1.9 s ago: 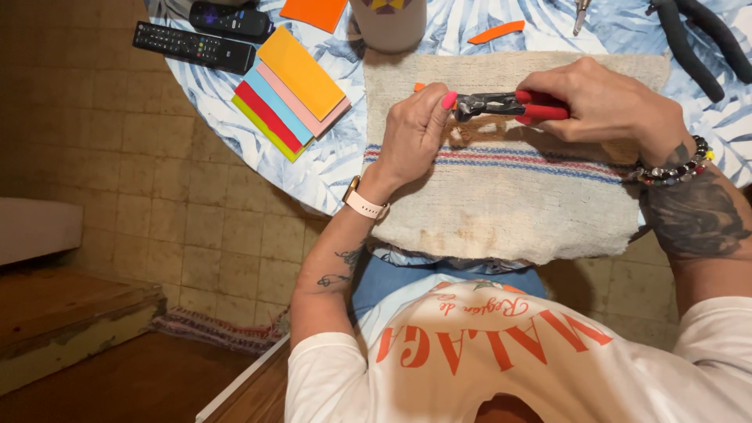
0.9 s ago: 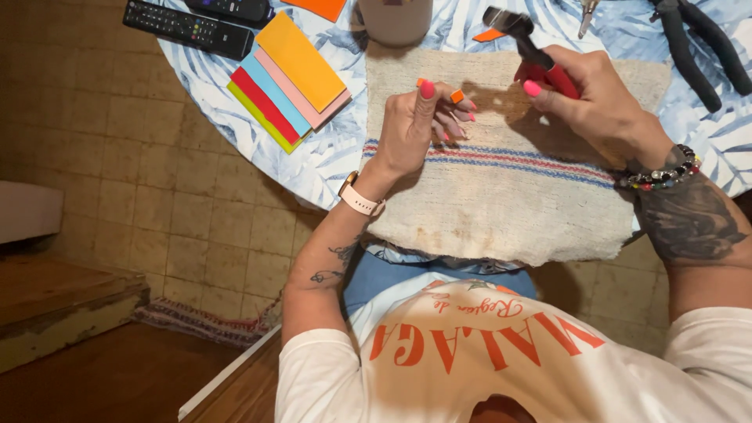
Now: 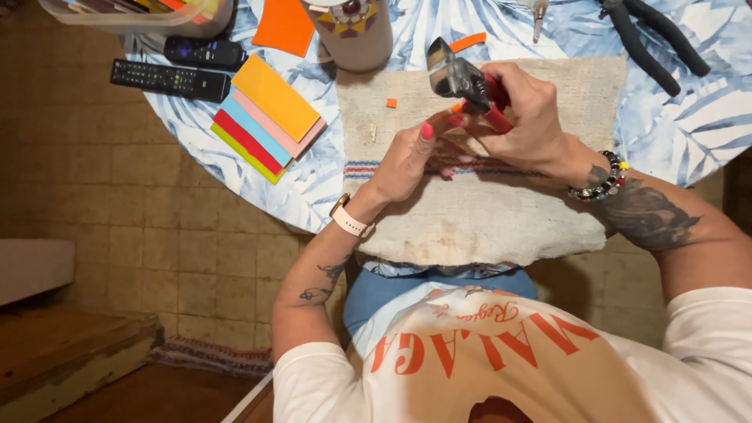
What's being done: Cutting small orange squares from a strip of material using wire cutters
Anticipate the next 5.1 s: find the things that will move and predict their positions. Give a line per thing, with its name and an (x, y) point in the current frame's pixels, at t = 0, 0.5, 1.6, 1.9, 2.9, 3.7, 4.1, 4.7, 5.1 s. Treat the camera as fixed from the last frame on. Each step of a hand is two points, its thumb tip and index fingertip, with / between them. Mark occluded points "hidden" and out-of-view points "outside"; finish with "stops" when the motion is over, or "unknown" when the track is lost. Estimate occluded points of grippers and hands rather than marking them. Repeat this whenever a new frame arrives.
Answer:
red-handled cutters: (472, 92) (454, 115) (475, 105) (474, 109) stops
small orange square: (458, 107) hidden (413, 114) (417, 116) hidden hidden hidden hidden hidden
left hand: (429, 128)/(469, 118) (448, 134)/(459, 141) (406, 110)/(412, 136) (409, 111)/(408, 133) (414, 114)/(408, 134) stops
right hand: (452, 120)/(477, 81) (449, 137)/(464, 100) (511, 122)/(491, 95) (506, 128)/(487, 98) (509, 131)/(486, 100) (506, 132)/(489, 110) (509, 130)/(492, 110) (511, 132)/(496, 115) (507, 133)/(487, 107)

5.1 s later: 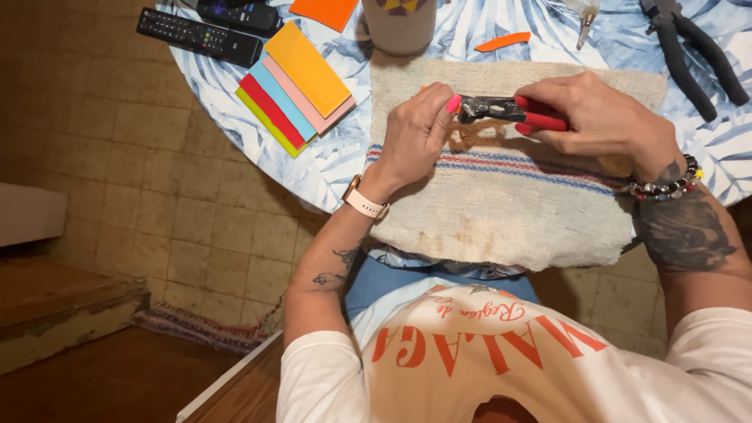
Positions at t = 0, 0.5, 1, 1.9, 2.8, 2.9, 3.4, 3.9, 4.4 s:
red-handled cutters: (511, 110) (510, 109) (514, 83) (507, 85) (512, 59) (511, 60) (514, 67) (508, 94) (505, 99)
small orange square: hidden hidden (452, 107) hidden (467, 110) (466, 111) (456, 101) (445, 90) (452, 92)
left hand: (453, 102)/(444, 121) (452, 100)/(443, 121) (445, 96)/(459, 120) (461, 180)/(448, 162) (459, 100)/(450, 124) (458, 101)/(449, 122) (466, 97)/(468, 116) (437, 84)/(437, 108) (445, 86)/(440, 111)
right hand: (538, 134)/(521, 106) (539, 132)/(534, 117) (526, 116)/(522, 94) (516, 119)/(511, 96) (470, 119)/(484, 83) (474, 114)/(484, 85) (495, 105)/(502, 75) (536, 118)/(525, 97) (525, 124)/(518, 98)

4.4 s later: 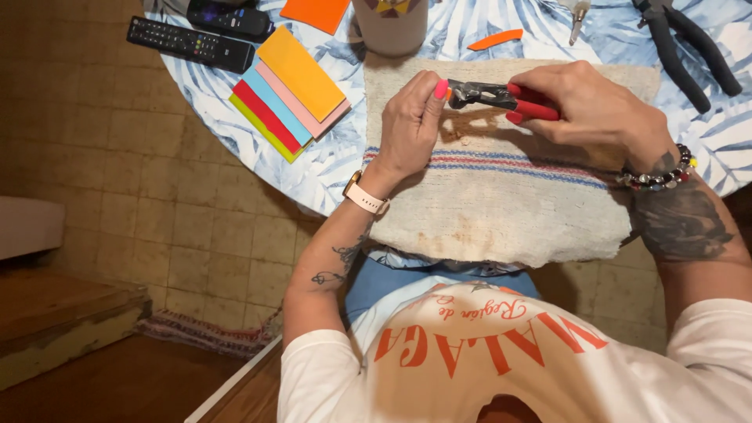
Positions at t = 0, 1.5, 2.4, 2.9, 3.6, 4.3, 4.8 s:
small orange square: (448, 93) (453, 98) (461, 107) (459, 106) (457, 109) (455, 109) (451, 104)
left hand: (440, 88)/(436, 112) (448, 92)/(437, 115) (456, 98)/(447, 115) (453, 97)/(445, 116) (453, 102)/(444, 117) (451, 101)/(443, 117) (446, 98)/(441, 118)
right hand: (521, 121)/(514, 96) (531, 124)/(526, 110) (531, 127)/(528, 110) (531, 126)/(543, 117) stops

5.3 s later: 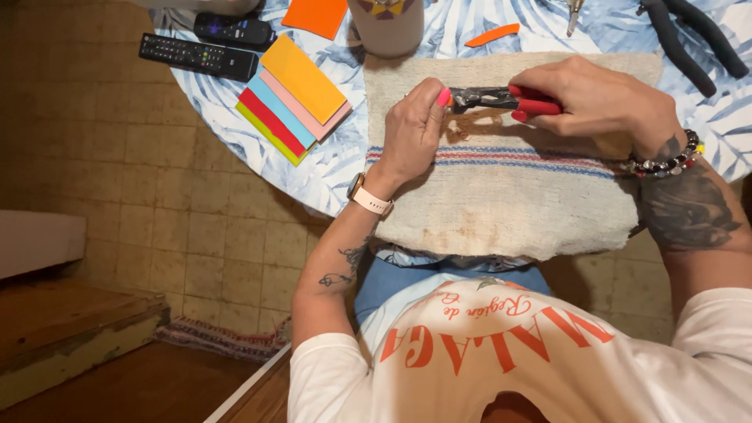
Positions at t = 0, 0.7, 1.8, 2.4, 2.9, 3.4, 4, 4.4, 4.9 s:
red-handled cutters: (503, 100) (506, 99) (507, 74) (503, 80) (502, 84) (510, 71) (505, 72) (507, 69) (592, 7)
curved orange strip: (492, 34) (492, 34) (492, 34) (492, 34) (492, 34) (492, 34) (492, 34) (492, 34) (508, 28)
small orange square: (449, 101) hidden (418, 84) stops
small orange shard: hidden hidden hidden hidden hidden hidden (420, 119) (450, 131) (444, 130)
left hand: (442, 95)/(438, 115) (444, 95)/(441, 116) (387, 83)/(386, 78) (384, 108)/(386, 112) (440, 86)/(448, 99) (431, 109)/(428, 105) (415, 121)/(413, 116) (446, 130)/(429, 137) (471, 41)/(487, 32)
right hand: (529, 119)/(528, 106) (538, 116)/(539, 108) (511, 105)/(510, 85) (510, 111)/(507, 86) (508, 114)/(509, 92) (514, 104)/(507, 86) (510, 106)/(510, 84) (511, 104)/(507, 79) (569, 11)/(558, 21)

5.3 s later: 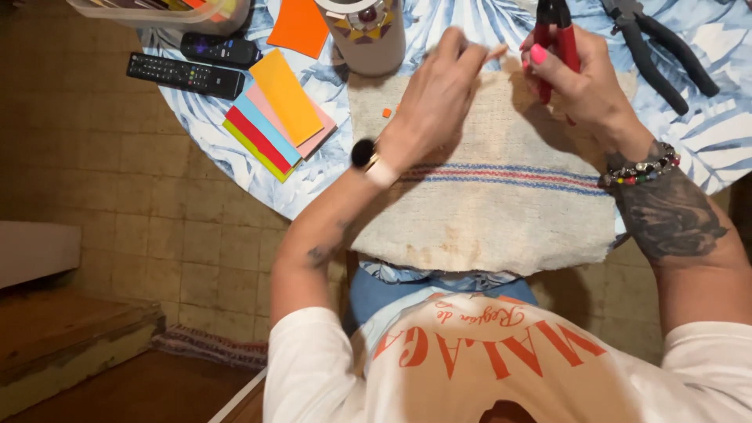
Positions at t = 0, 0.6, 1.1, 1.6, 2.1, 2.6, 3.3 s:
red-handled cutters: (555, 33) (468, 90) (481, 107) (484, 115) stops
curved orange strip: (493, 52) (391, 127) (398, 124) (406, 129) stops
left hand: (465, 65)/(473, 64) (397, 122)/(401, 126) (401, 118)/(408, 123) (408, 123)/(415, 127) stops
right hand: (530, 51)/(526, 51) (487, 110)/(481, 90) (522, 127)/(497, 104) (518, 130)/(495, 106) (519, 132)/(493, 108) (512, 135)/(496, 111) (508, 132)/(516, 120)

